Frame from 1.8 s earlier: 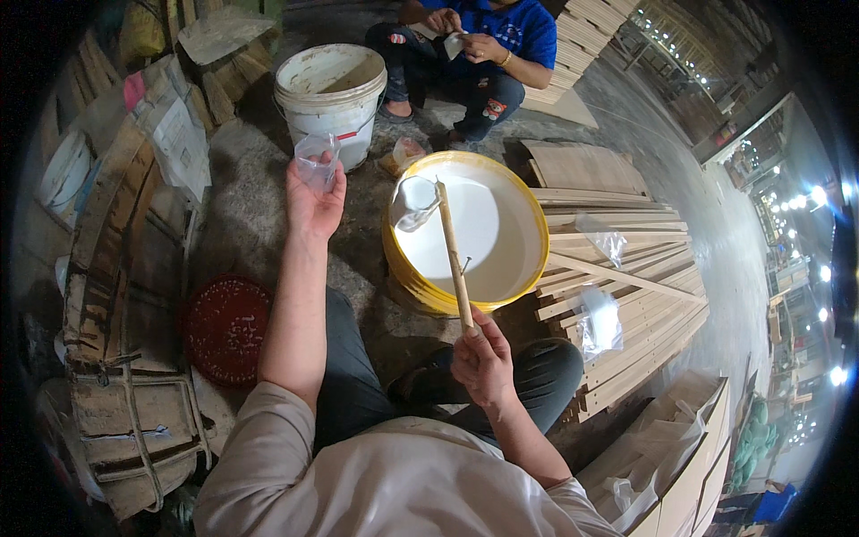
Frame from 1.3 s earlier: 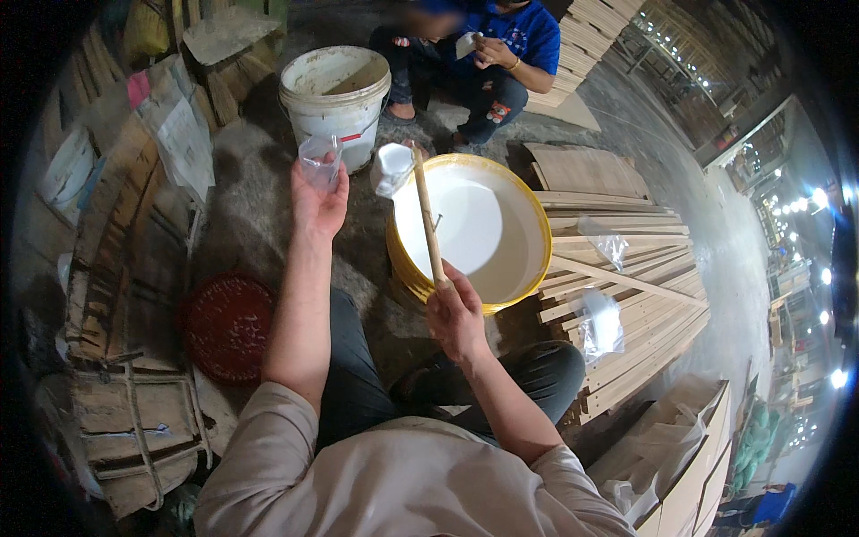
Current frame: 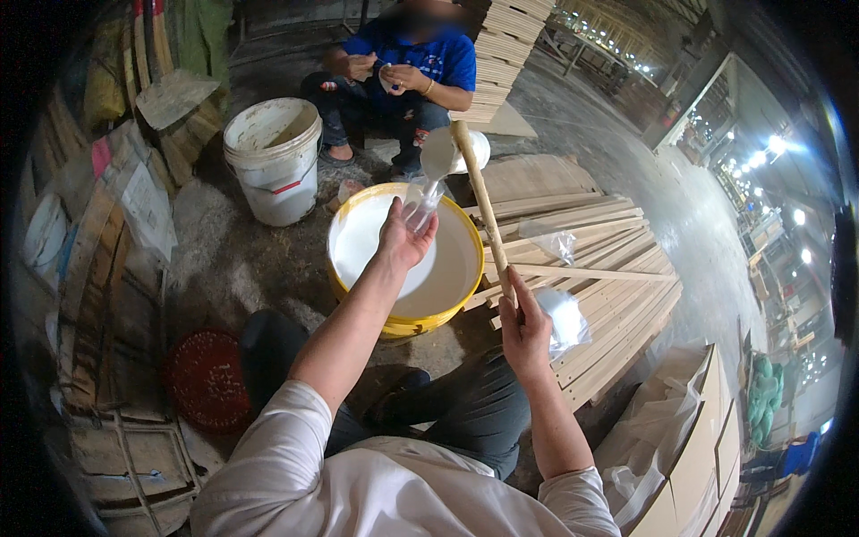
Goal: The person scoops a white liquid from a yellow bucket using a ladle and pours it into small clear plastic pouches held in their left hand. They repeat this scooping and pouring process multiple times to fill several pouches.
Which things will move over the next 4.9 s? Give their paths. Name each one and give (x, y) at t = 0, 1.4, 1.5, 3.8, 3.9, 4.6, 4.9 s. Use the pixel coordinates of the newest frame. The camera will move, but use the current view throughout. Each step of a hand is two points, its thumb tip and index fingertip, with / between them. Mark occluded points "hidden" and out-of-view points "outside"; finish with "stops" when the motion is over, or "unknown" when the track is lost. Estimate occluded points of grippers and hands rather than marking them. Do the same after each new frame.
ladle with wooden handle and plastic cup: (479, 188) (472, 181) (472, 180) (484, 207) (485, 207) (498, 230) (461, 282)
small clear plastic pouch: (420, 207) (415, 212) (415, 212) (411, 212) (410, 212) (409, 204) (398, 161)
left hand: (394, 197)/(415, 202) (394, 205)/(418, 202) (395, 205)/(418, 201) (403, 199)/(421, 197) (402, 198)/(420, 196) (392, 197)/(409, 194) (363, 170)/(379, 165)
right hand: (508, 303)/(513, 271) (519, 301)/(521, 268) (519, 301)/(521, 268) (514, 309)/(520, 282) (515, 309)/(520, 282) (519, 313)/(516, 293) (483, 353)/(482, 334)

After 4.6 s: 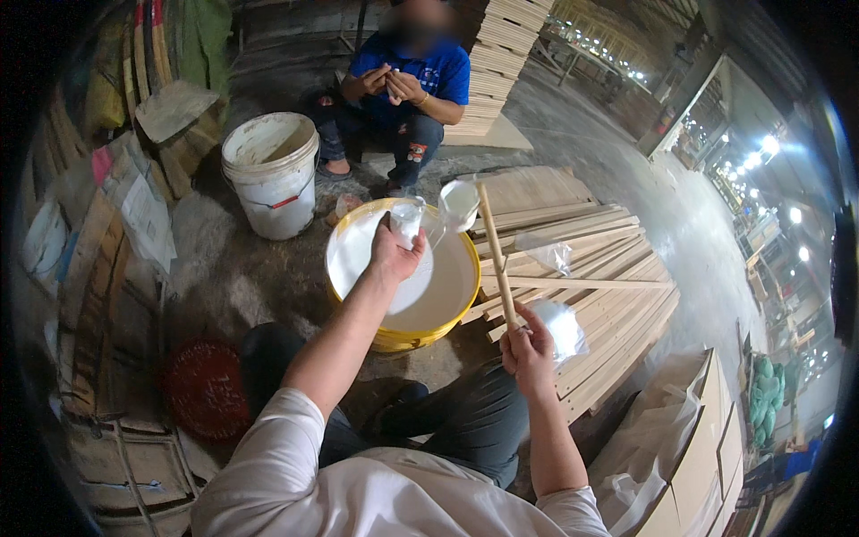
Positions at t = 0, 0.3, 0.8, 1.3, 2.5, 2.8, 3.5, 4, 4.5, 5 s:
ladle with wooden handle and plastic cup: (494, 244) (458, 296) (473, 333) (479, 343) stops
small clear plastic pouch: (405, 222) (374, 184) (378, 158) (361, 150) (369, 146) (376, 143) (398, 96) stops
small clear plastic pouch: hidden hidden hidden hidden hidden hidden (586, 307) (494, 264) (447, 231) (437, 222)
left hand: (389, 212)/(405, 209) (361, 185)/(376, 181) (355, 160)/(371, 159) (337, 146)/(350, 144) (349, 148)/(365, 145) (359, 139)/(373, 135) (368, 147)/(379, 156) (501, 258)/(497, 252) (425, 210)/(413, 207) (402, 225)/(395, 222)
right hand: (515, 326)/(512, 306) (480, 366)/(480, 348) (521, 393)/(521, 380) (548, 362)/(551, 355) (581, 335)/(585, 342) (598, 327)/(603, 341) (593, 287)/(597, 295) (504, 263)/(511, 258) (467, 250)/(470, 245) (434, 245)/(440, 239)

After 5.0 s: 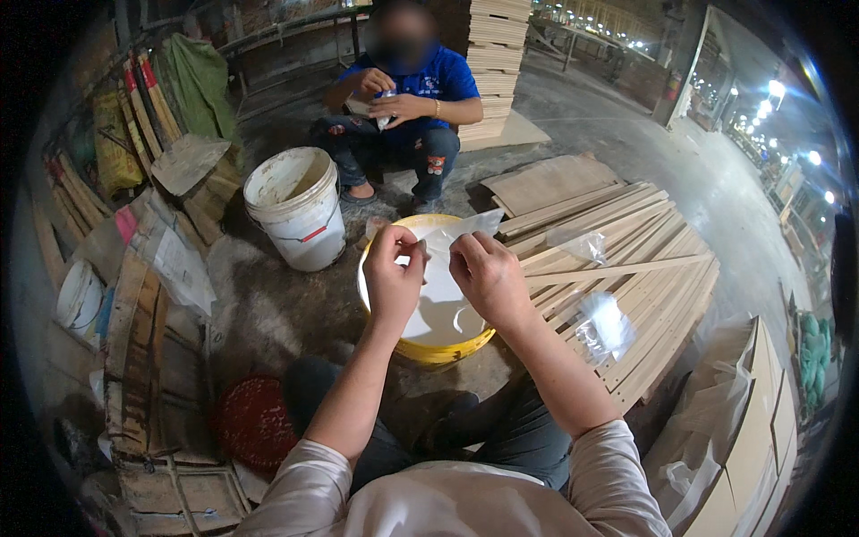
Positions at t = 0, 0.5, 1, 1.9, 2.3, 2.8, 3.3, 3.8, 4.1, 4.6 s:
ladle with wooden handle and plastic cup: (470, 320) (470, 320) (470, 320) (470, 320) (470, 320) (470, 320) (470, 320) (470, 320) (517, 344) (487, 312)
small clear plastic pouch: (456, 236) (434, 278) (418, 264) (443, 384) (412, 322) (413, 329) (416, 332) (396, 339) (408, 351) (332, 280)
left hand: (424, 244)/(416, 242) (419, 252)/(422, 261) (408, 276)/(406, 250) (407, 343)/(410, 349) (371, 307)/(425, 322) (377, 308)/(407, 312) (377, 305)/(410, 307) (359, 307)/(390, 310) (376, 303)/(407, 312) (314, 270)/(328, 267)
right hand: (457, 259)/(462, 253) (459, 256)/(456, 268) (434, 275)/(441, 256) (454, 369)/(458, 365) (449, 341)/(441, 332) (441, 356)/(438, 338) (428, 389)/(403, 324) (517, 316)/(518, 286) (556, 405)/(563, 388) (522, 368)/(523, 346)

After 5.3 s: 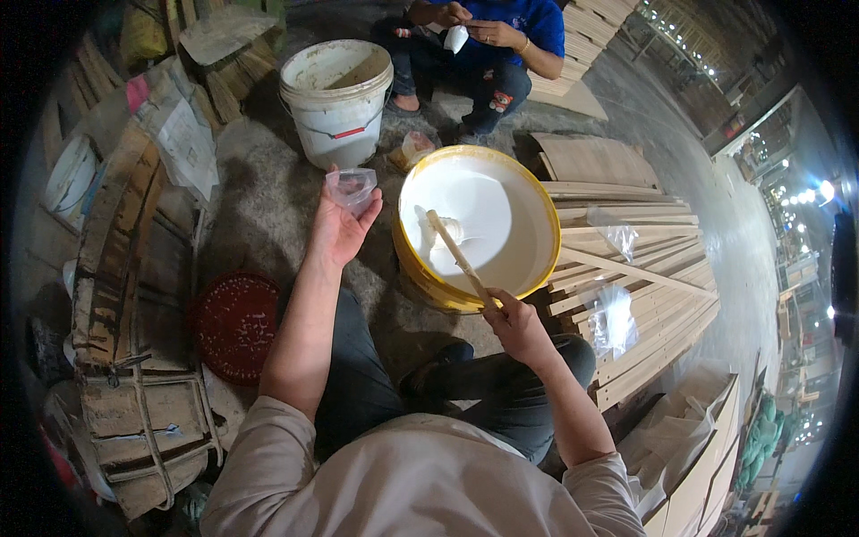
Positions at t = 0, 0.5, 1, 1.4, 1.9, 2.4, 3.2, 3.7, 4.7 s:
ladle with wooden handle and plastic cup: (456, 252) (472, 241) (458, 208) (458, 245) (445, 246) (449, 227) (529, 178) (587, 184) (586, 178)
small clear plastic pouch: (350, 189) (340, 188) (339, 187) (330, 185) (326, 183) (319, 184) (424, 165) (486, 186) (493, 190)
left hand: (328, 173)/(355, 177) (322, 172)/(348, 174) (321, 172)/(347, 175) (313, 171)/(337, 172) (308, 171)/(335, 172) (299, 173)/(326, 172) (405, 144)/(424, 156) (471, 155)/(482, 176) (478, 161)/(494, 177)
right hand: (490, 311)/(491, 291) (513, 310)/(502, 304) (499, 278)/(491, 264) (471, 326)/(469, 309) (454, 332)/(452, 316) (468, 310)/(463, 299) (530, 274)/(528, 247) (574, 299)/(578, 267) (582, 304)/(597, 271)

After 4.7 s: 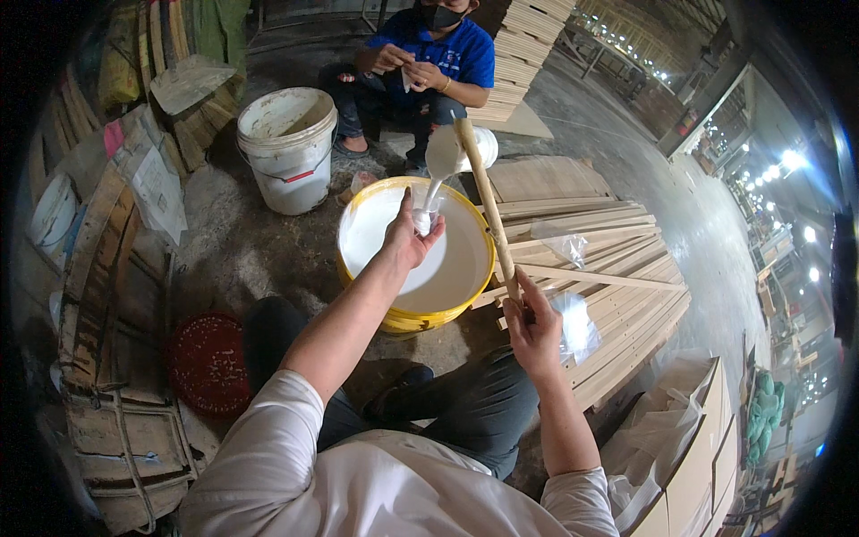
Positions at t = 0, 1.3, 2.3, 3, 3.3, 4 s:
ladle with wooden handle and plastic cup: (482, 184) (485, 193) (486, 196) (487, 195) (487, 196) (495, 203)
left hand: (407, 189)/(425, 203) (415, 193)/(433, 214) (414, 195)/(441, 219) stops
right hand: (510, 305)/(520, 272) (522, 311)/(526, 280) (524, 315)/(529, 281) (525, 315)/(528, 281) (524, 316)/(529, 283) (513, 317)/(519, 289)

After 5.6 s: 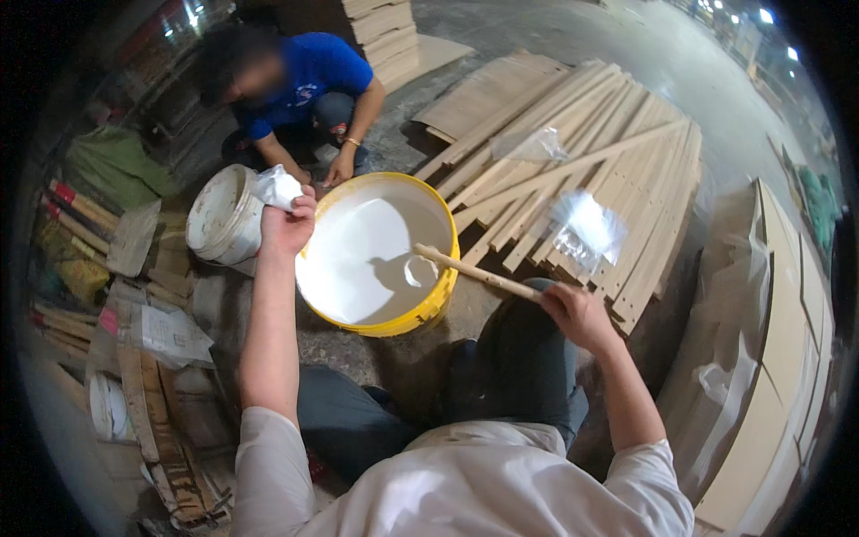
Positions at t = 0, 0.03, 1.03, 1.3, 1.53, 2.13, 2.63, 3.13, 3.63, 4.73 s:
ladle with wooden handle and plastic cup: (474, 273) (473, 271) (485, 286) stops
small clear plastic pouch: (277, 188) (282, 187) (311, 191) (300, 195) (274, 192) (313, 164) (269, 171) (273, 163) (262, 113) (262, 113)
small clear plastic pouch: hidden hidden hidden hidden hidden hidden hidden (605, 238) (566, 181) (436, 213)
left hand: (287, 183)/(297, 180) (288, 183)/(299, 181) (335, 185)/(355, 187) (329, 185)/(358, 181) (309, 190)/(336, 172) (290, 175)/(319, 168) (245, 176)/(269, 166) (251, 166)/(268, 157) (347, 153)/(347, 152) (420, 213)/(415, 218)
right hand: (548, 302)/(549, 296) (552, 297)/(554, 291) (361, 188)/(353, 194) (354, 180)/(359, 186) (336, 169)/(346, 174) (308, 141)/(312, 146) (606, 246)/(616, 232) (615, 242)/(616, 247) (559, 182)/(572, 189) (451, 222)/(473, 218)

